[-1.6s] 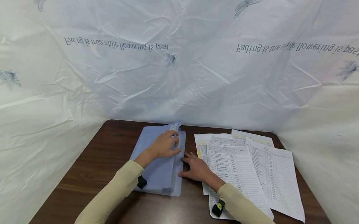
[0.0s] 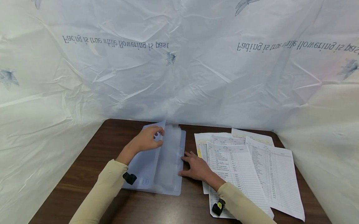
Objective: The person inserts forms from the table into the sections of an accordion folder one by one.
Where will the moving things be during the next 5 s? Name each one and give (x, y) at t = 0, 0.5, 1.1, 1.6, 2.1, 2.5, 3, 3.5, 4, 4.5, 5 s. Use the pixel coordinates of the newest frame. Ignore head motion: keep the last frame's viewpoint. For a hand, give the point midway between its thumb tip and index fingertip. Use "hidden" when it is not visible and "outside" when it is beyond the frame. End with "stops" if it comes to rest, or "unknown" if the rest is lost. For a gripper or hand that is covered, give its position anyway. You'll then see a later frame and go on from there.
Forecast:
left hand: (163, 140) (162, 137) (160, 134) (158, 133) (158, 132) (157, 131) (154, 130) stops
right hand: (180, 167) (180, 167) (181, 168) (181, 168) (185, 166) (203, 159) (240, 159) (259, 169) (259, 174) (258, 176) (260, 179)

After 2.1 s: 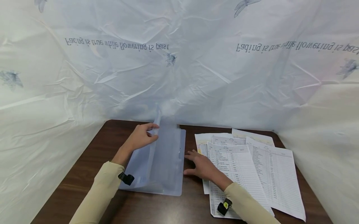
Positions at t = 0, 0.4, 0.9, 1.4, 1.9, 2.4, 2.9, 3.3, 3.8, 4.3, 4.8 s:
right hand: (185, 166) (203, 159) (240, 159) (259, 168) (259, 174) (258, 176) (260, 179) (260, 179) (260, 179) (261, 177) (260, 172)

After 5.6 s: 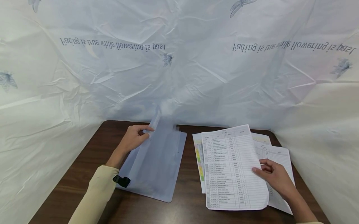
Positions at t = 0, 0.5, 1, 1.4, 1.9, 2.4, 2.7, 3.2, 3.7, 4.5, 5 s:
translucent blue accordion folder: (151, 159) (151, 159) (151, 159) (151, 159) (151, 158) (148, 157) (147, 157) (145, 157) stops
white printed form: (232, 168) (232, 164) (225, 151) (213, 144) (197, 140) (186, 136) (181, 136) (176, 139) (173, 141) (169, 141) (166, 141)
right hand: (255, 168) (256, 164) (250, 152) (236, 146) (221, 139) (208, 135) (203, 134) (197, 135) (194, 136) (189, 136) (183, 136)

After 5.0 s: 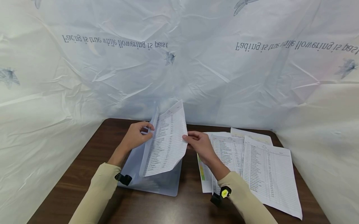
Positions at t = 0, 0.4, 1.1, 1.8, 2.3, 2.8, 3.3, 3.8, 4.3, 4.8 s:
white printed form: (167, 140) (165, 140) (160, 139) (160, 140) (160, 139) (157, 140) (157, 140) (157, 141) (155, 143) (156, 145)
right hand: (184, 135) (180, 136) (172, 137) (172, 139) (170, 139) (166, 141) (166, 141) (165, 145) (161, 146) (163, 147)

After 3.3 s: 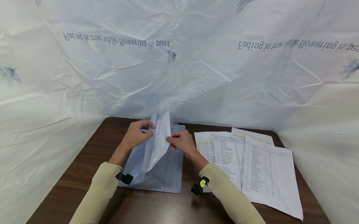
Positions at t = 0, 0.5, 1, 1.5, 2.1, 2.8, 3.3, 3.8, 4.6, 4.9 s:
translucent blue accordion folder: (148, 155) (148, 154) (148, 156) (148, 158) (149, 159) (149, 160) (148, 159) (149, 157) (151, 164) (152, 164)
white printed form: (158, 139) (158, 140) (156, 142) (157, 145) (159, 145) (158, 146) (157, 145) (159, 149) stops
left hand: (153, 130) (153, 130) (152, 130) (151, 133) (152, 133) (153, 133) (152, 133) (152, 131) (154, 138) (155, 138)
right hand: (167, 141) (166, 144) (162, 145) (164, 146) (167, 144) (163, 144) (165, 142) (186, 136) (245, 147) (261, 152)

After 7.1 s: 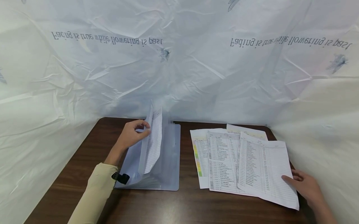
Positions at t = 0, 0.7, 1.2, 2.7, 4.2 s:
white printed form: (265, 167) (265, 158) (252, 143) (201, 138) (186, 140)
right hand: (292, 175) (293, 166) (275, 152) (223, 141) (207, 142)

